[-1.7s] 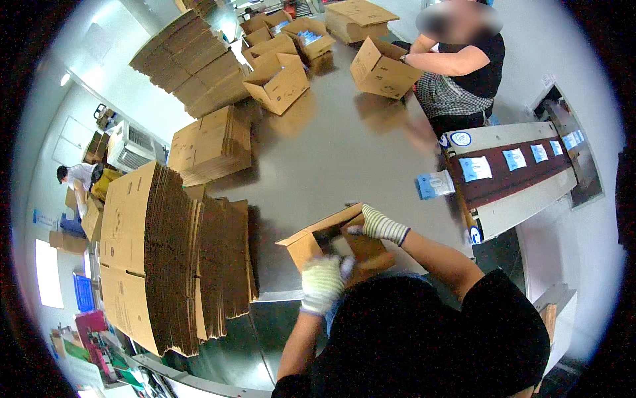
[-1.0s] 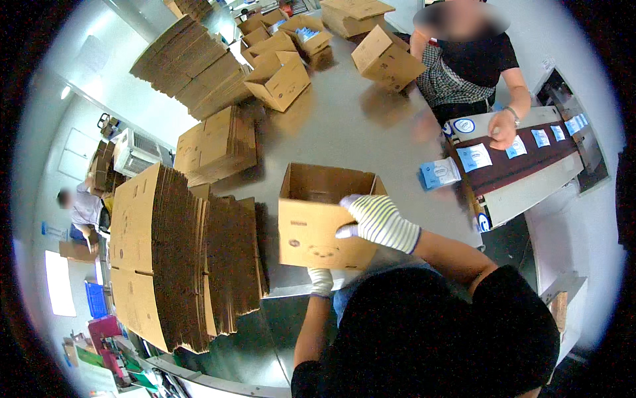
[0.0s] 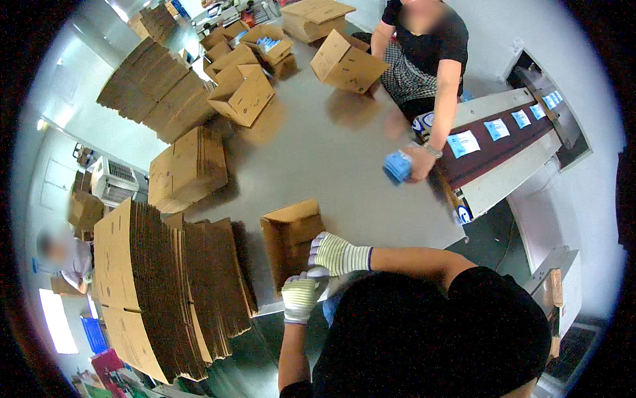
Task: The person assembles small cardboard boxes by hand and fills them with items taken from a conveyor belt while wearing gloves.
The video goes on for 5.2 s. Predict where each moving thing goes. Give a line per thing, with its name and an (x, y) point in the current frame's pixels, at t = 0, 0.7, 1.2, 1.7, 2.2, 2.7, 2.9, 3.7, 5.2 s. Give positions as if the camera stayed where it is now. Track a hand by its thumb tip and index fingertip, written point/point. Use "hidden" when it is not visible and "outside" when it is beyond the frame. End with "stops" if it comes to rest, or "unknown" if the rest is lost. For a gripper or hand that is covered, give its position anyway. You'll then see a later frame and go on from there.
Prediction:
left hand: (325, 283)/(316, 279) (326, 286)/(314, 286) (326, 285)/(314, 286) (326, 286)/(313, 285) (327, 284)/(313, 284) (325, 286)/(313, 284) (324, 284)/(316, 282) (309, 289)/(307, 283) (308, 285)/(301, 285)
right hand: (313, 275)/(318, 263) (312, 270)/(313, 261) (312, 269)/(313, 260) (311, 270)/(312, 262) (311, 271)/(315, 262) (311, 270)/(314, 262) (314, 268)/(318, 260) (307, 271)/(311, 262) (372, 190)/(373, 184)

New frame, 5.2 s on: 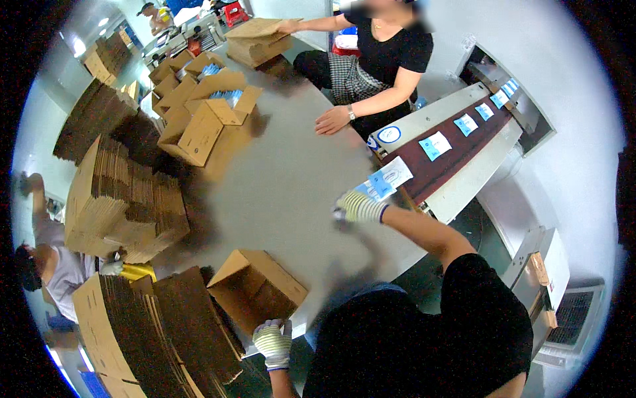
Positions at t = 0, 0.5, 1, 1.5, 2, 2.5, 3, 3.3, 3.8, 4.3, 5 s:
small brown cardboard box: (256, 290) (259, 293) (259, 295) (270, 294) (276, 294) (263, 296) (268, 299) (267, 298) (267, 297) (270, 296) (275, 296)
bunch of blue and white packets: (376, 187) (376, 187) (370, 221) (332, 276) (289, 309) (287, 307) (289, 307) (288, 308) (288, 307) (289, 304) (291, 313)
bunch of blue and white packets: hidden hidden hidden (371, 205) (371, 205) (371, 205) (371, 205) (371, 205) (376, 205) (353, 269) (276, 297)
left hand: (288, 325)/(281, 327) (292, 325)/(285, 328) (292, 326)/(285, 328) (305, 327)/(301, 324) (316, 325)/(313, 323) (307, 324)/(302, 324) (307, 329)/(299, 325) (307, 332)/(299, 325) (309, 331)/(299, 324) (306, 328)/(303, 324) (319, 329)/(310, 327)
right hand: (336, 218)/(336, 212) (376, 181)/(371, 172) (373, 225)/(375, 216) (338, 285)/(326, 268) (293, 309)/(281, 302) (314, 308)/(298, 294) (370, 217)/(370, 203) (381, 185)/(379, 174) (382, 204)/(382, 197) (356, 280)/(354, 262) (312, 327)/(299, 321)

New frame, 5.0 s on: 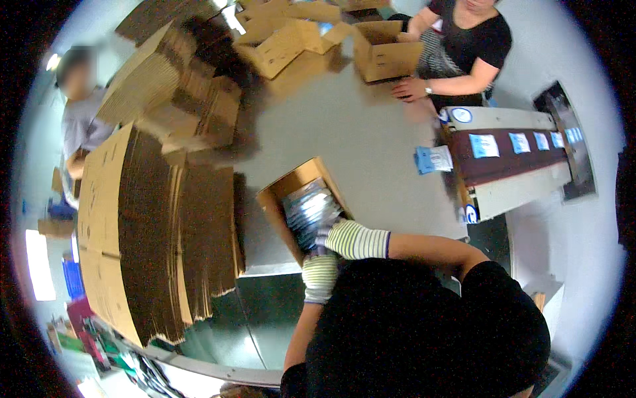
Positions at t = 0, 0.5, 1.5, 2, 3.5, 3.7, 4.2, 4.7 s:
small brown cardboard box: (304, 209) (296, 206) (295, 210) (290, 214) (326, 195) (295, 132) (279, 68) (279, 68)
bunch of blue and white packets: (314, 231) (313, 225) (313, 229) (311, 230) (330, 218) hidden hidden hidden
bunch of blue and white packets: (309, 204) (308, 204) (307, 210) (301, 212) (324, 198) hidden hidden hidden
bunch of blue and white packets: (433, 159) (433, 159) (433, 159) (411, 184) (317, 175) (293, 114) hidden hidden
left hand: (335, 259)/(326, 254) (324, 251)/(318, 241) (322, 252)/(320, 247) (323, 254)/(318, 245) (320, 254)/(321, 242) (273, 248)/(265, 234) (129, 319)/(109, 328) (125, 321)/(111, 325)
right hand: (331, 252)/(320, 242) (417, 183)/(418, 176) (445, 147)/(443, 141) (414, 195)/(416, 180) (340, 248)/(333, 237) (299, 157)/(296, 149) (324, 234)/(319, 223) (361, 245)/(357, 236)

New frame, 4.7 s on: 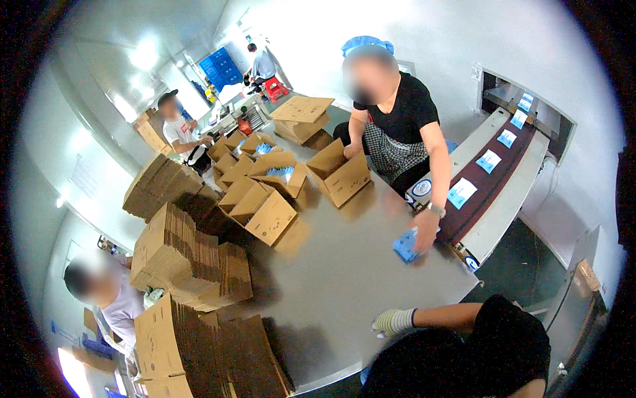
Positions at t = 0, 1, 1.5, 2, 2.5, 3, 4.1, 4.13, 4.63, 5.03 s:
small brown cardboard box: hidden (385, 291) (394, 310) (430, 291) (437, 288) (411, 291) (391, 314) (392, 312) (384, 304) (370, 309)
left hand: outside (331, 372)/(326, 361) (333, 369)/(332, 365) (412, 342)/(389, 336) (442, 295)/(431, 296) (415, 301)/(407, 302) (399, 358)/(395, 351) (402, 358)/(397, 354) (413, 340)/(411, 342) (404, 345)/(396, 348)
right hand: (382, 336)/(377, 330) (432, 211)/(413, 216) (411, 250)/(410, 245) (447, 271)/(429, 248) (440, 266)/(436, 250) (440, 243)/(433, 237) (427, 317)/(418, 302) (428, 317)/(419, 300) (429, 337)/(410, 328) (414, 323)/(415, 322)

